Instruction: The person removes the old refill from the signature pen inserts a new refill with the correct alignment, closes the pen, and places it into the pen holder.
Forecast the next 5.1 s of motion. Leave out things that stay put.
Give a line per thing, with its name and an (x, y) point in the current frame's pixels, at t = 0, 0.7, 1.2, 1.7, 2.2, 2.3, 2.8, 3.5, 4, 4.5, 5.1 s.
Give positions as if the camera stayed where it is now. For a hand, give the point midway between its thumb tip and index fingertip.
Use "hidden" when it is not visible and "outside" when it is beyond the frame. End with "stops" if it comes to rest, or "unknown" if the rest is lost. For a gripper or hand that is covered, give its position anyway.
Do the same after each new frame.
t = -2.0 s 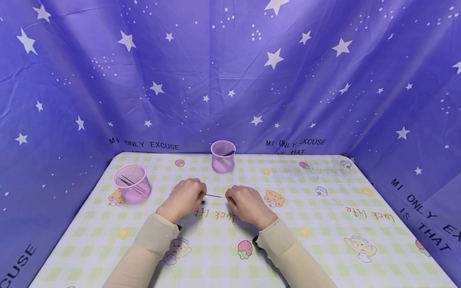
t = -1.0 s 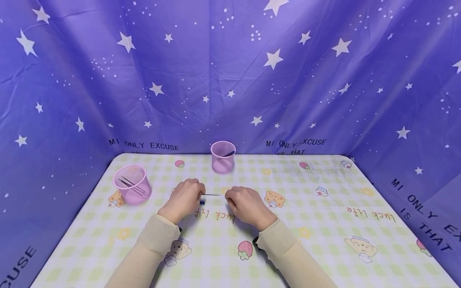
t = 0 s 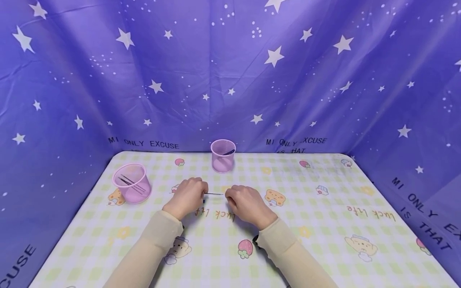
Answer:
left hand: (208, 195) (209, 194) (209, 195) (208, 196) (210, 196) (209, 196) (209, 196) (210, 195) (207, 193) (202, 194) (194, 193)

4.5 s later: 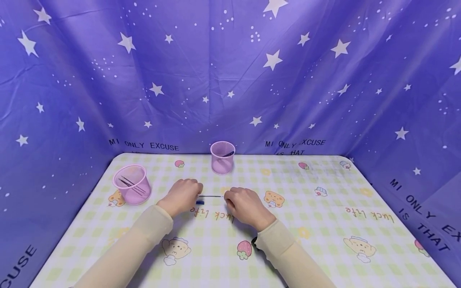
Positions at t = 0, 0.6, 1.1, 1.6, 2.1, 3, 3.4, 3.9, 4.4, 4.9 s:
left hand: (202, 195) (193, 194) (185, 190) (176, 189) (167, 184) (146, 176) (140, 178) (137, 179) (135, 179) (135, 187)

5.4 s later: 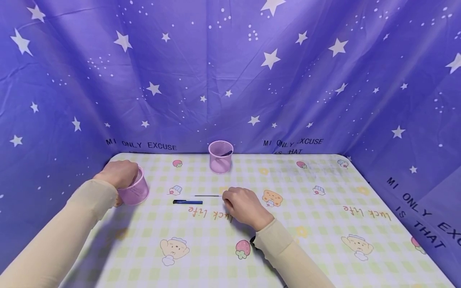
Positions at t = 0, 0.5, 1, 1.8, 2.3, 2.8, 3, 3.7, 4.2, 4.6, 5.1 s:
thin dark pen refill: hidden hidden hidden hidden (133, 181) (128, 177) (125, 177) (127, 165) (133, 167) (140, 168) (149, 173)
left hand: (135, 183) (136, 183) (134, 178) (131, 180) (129, 180) (122, 182) (118, 178) (122, 172) (130, 172) (139, 172) (146, 177)

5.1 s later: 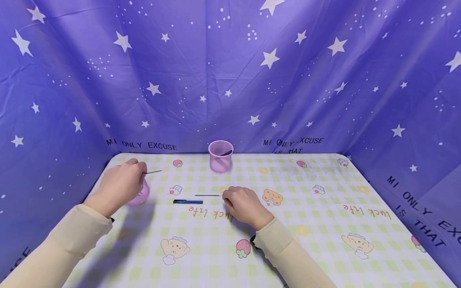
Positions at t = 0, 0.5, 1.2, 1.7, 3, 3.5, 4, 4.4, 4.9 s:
thin dark pen refill: (150, 173) (159, 176) (171, 181) (175, 181) (186, 187) (193, 187) (197, 188) (200, 190) (205, 190)
left hand: (146, 177) (153, 182) (167, 187) (173, 187) (189, 192) (197, 194) (204, 196) (208, 195) (214, 194)

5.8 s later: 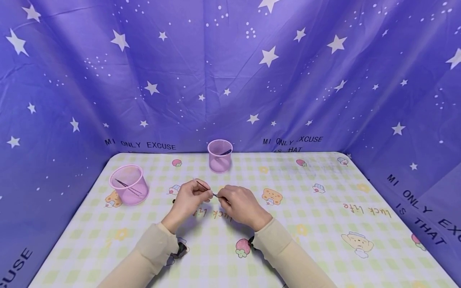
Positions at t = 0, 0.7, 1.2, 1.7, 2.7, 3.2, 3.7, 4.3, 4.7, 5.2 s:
thin dark pen refill: (207, 190) (207, 190) (208, 191) (210, 194) (211, 194) (212, 197) (212, 199) stops
left hand: (216, 192) (216, 192) (218, 194) (220, 196) (213, 191) (212, 197) (211, 201) (213, 204) stops

